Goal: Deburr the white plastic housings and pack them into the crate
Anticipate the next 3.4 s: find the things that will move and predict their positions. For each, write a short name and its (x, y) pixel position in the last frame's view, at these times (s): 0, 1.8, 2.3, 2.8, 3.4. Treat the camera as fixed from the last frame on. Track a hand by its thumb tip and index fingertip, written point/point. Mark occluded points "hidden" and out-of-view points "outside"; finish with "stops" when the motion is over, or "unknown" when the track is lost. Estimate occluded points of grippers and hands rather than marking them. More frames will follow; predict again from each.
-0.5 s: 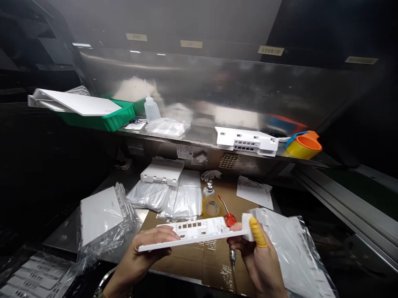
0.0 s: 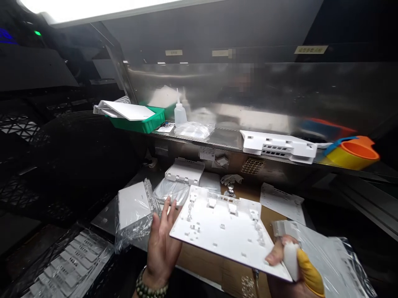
white plastic housing: (224, 228) (184, 225) (188, 234) (193, 246) (195, 250)
small white deburring block: (290, 259) (244, 233) (255, 210) (241, 210) (209, 228)
left hand: (154, 214)/(173, 197) (153, 230)/(161, 206) unknown
right hand: (295, 250)/(284, 247) (248, 243)/(243, 235) (259, 219)/(254, 211) (248, 216)/(242, 212) (212, 233)/(210, 230)

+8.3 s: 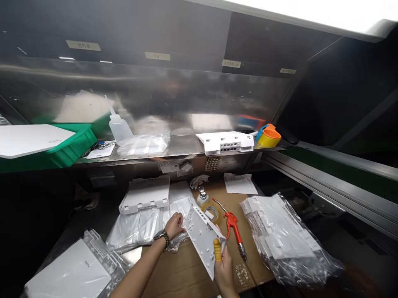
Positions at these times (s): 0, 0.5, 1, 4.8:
white plastic housing: (204, 238) (211, 236) (217, 232) hidden
left hand: (187, 223)/(185, 220) (185, 212)/(188, 201) (191, 205)/(191, 202) unknown
right hand: (216, 243)/(213, 231) (221, 247)/(223, 233) (232, 246)/(231, 233) outside

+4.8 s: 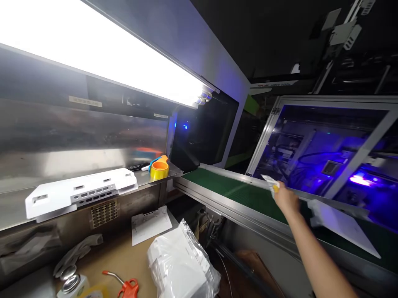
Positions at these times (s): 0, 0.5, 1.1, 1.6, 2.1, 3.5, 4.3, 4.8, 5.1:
white plastic housing: (271, 183) outside hidden hidden hidden hidden hidden hidden hidden
right hand: (271, 189)/(274, 185) outside/(142, 290) outside outside outside outside outside outside outside

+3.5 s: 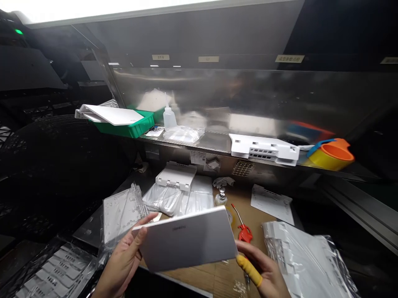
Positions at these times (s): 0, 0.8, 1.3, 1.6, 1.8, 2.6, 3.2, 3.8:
white plastic housing: (188, 240) (194, 245) (187, 239) (173, 233) (154, 226) (166, 208) (173, 209) (179, 218)
small white deburring block: (222, 218) (222, 218) (222, 218) (220, 218) (219, 218) (213, 217) (191, 242) (172, 268)
left hand: (144, 228)/(151, 218) (156, 253)/(162, 252) (133, 231)/(153, 224) (148, 244)/(161, 226) (151, 239)/(160, 223) (152, 236)/(171, 211) (154, 216)/(164, 203) (160, 216)/(178, 205)
right hand: (239, 259)/(232, 241) (242, 253)/(236, 242) (233, 260)/(225, 253) (216, 234)/(214, 224) unknown

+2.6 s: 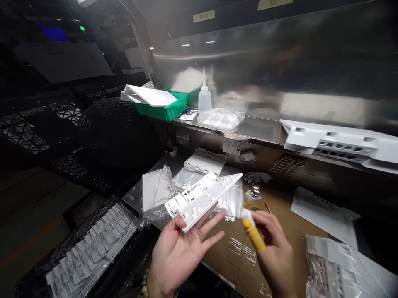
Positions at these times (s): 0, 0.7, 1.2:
white plastic housing: (202, 199) (209, 201) (216, 213)
small white deburring block: (246, 215) (222, 240) (198, 264)
left hand: (188, 225)/(208, 204) (190, 204)/(198, 191) (197, 206)/(214, 197)
right hand: (248, 225)/(247, 215) (227, 248)/(221, 231) (207, 268)/(198, 258)

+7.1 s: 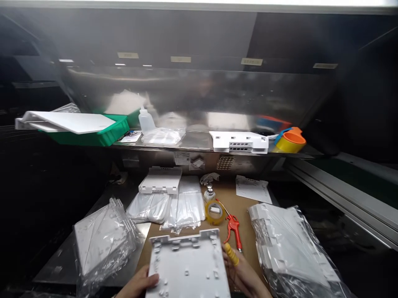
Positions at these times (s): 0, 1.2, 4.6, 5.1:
white plastic housing: (188, 267) (244, 254) (302, 240) (302, 240)
white plastic housing: hidden hidden outside (222, 249)
left hand: (165, 270)/(171, 269) (187, 204)/(187, 203) unknown
right hand: (225, 243)/(218, 243) (280, 265)/(261, 255) outside (286, 258)/(284, 241)

